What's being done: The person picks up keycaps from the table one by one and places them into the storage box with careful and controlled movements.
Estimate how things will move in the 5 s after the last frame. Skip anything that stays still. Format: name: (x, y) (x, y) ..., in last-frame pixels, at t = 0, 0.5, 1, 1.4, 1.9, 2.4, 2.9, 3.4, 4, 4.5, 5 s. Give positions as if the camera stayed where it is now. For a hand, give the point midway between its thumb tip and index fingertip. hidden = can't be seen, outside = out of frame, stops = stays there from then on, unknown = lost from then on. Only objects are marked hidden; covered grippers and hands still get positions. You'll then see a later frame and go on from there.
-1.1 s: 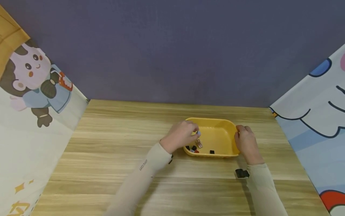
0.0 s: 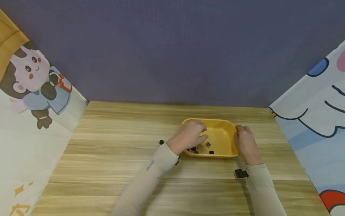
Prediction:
black keycap: (161, 142) (161, 142) (161, 142) (161, 142) (161, 142) (166, 137) (200, 139) (205, 152) stops
left hand: (210, 135) (184, 133) (164, 139) (161, 142) (162, 144) (168, 138) (199, 140) (209, 142) (190, 138) (168, 143) (163, 150)

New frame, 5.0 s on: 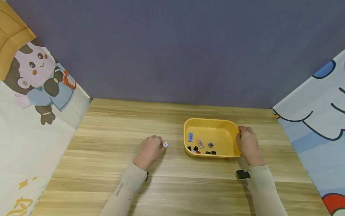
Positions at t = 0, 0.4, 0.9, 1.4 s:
white keycap: (165, 145) (165, 144) (170, 139) (198, 129)
left hand: (165, 149) (165, 149) (170, 144) (196, 132)

